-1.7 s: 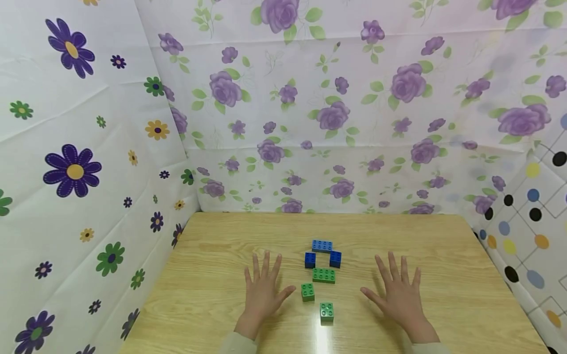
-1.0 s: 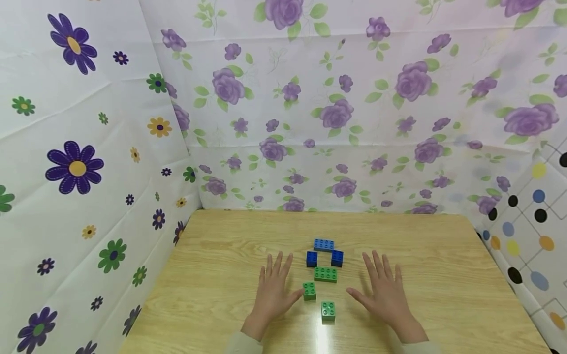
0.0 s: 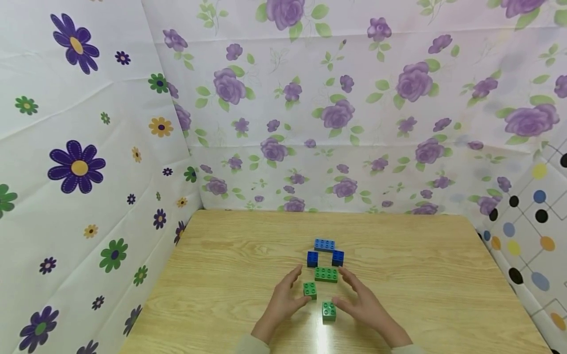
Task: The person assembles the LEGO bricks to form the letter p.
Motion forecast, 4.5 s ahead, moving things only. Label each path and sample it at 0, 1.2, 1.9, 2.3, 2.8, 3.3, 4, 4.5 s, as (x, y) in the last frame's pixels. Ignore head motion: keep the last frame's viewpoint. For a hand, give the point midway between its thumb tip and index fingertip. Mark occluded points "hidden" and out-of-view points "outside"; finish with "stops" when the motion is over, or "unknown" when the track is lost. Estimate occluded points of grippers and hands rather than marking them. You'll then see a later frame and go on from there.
small green square brick: (329, 311) (328, 311) (329, 306) (331, 297) (327, 292) stops
small green square brick: (310, 291) (310, 290) (310, 291) (309, 291) (310, 291) (310, 290) (308, 286) (312, 279)
right hand: (331, 278) (325, 303) (326, 300) (328, 290) (324, 285) stops

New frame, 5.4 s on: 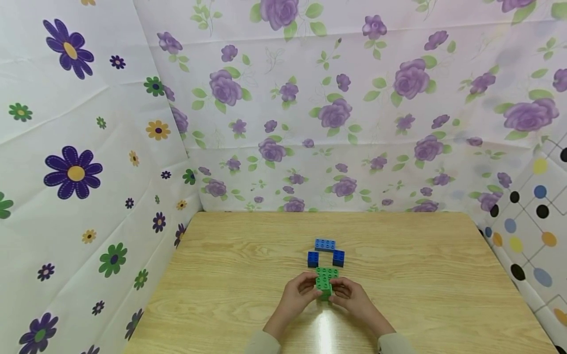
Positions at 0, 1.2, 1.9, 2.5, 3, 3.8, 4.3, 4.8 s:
right hand: (323, 285) (324, 285) (324, 287) (324, 287) (331, 284) (329, 269) stops

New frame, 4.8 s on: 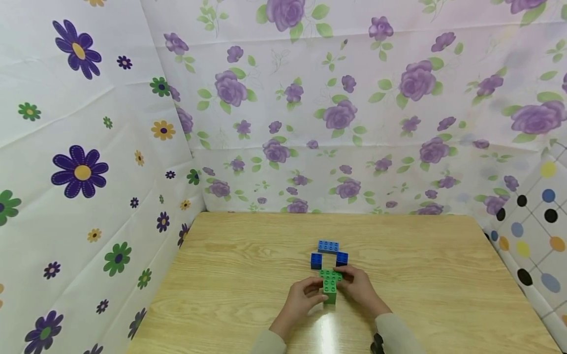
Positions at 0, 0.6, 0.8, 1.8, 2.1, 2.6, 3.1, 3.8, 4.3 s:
right hand: (330, 273) (332, 271) (333, 270) (342, 269) (338, 271) (335, 277) (332, 282) (329, 285) (328, 285)

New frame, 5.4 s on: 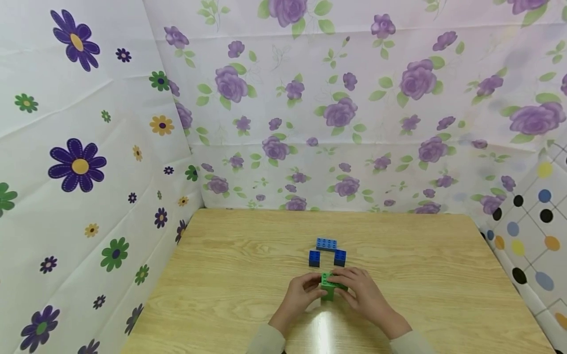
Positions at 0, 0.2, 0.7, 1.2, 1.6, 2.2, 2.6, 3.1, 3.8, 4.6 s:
right hand: (326, 282) (327, 282) (327, 282) (326, 282) (328, 269) (325, 246) (314, 248) (309, 254) (308, 253) (314, 245)

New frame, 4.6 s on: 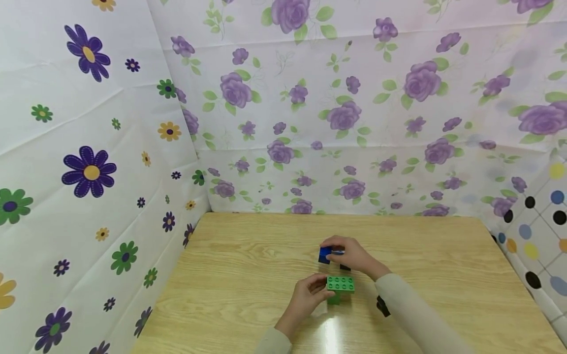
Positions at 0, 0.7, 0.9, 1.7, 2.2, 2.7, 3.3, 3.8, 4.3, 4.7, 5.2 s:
dark blue square brick: (325, 256) (335, 258) (337, 262) (337, 276) stops
right hand: (319, 248) (328, 252) (330, 254) (332, 269) (330, 272) (328, 271) (327, 272) (327, 272) (326, 272) (332, 263) (348, 244)

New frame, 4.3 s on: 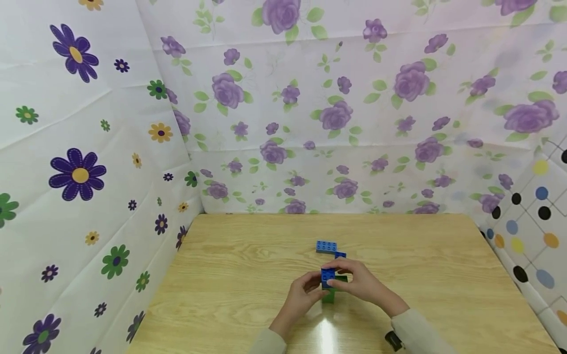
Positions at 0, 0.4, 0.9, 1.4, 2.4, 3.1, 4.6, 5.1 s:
dark blue square brick: (340, 256) (340, 256) (340, 256) (340, 260) (342, 260) (349, 259) (350, 277) (349, 278)
right hand: (320, 271) (326, 262) (342, 243) (335, 251) (338, 253) (344, 252) (345, 270) (344, 271)

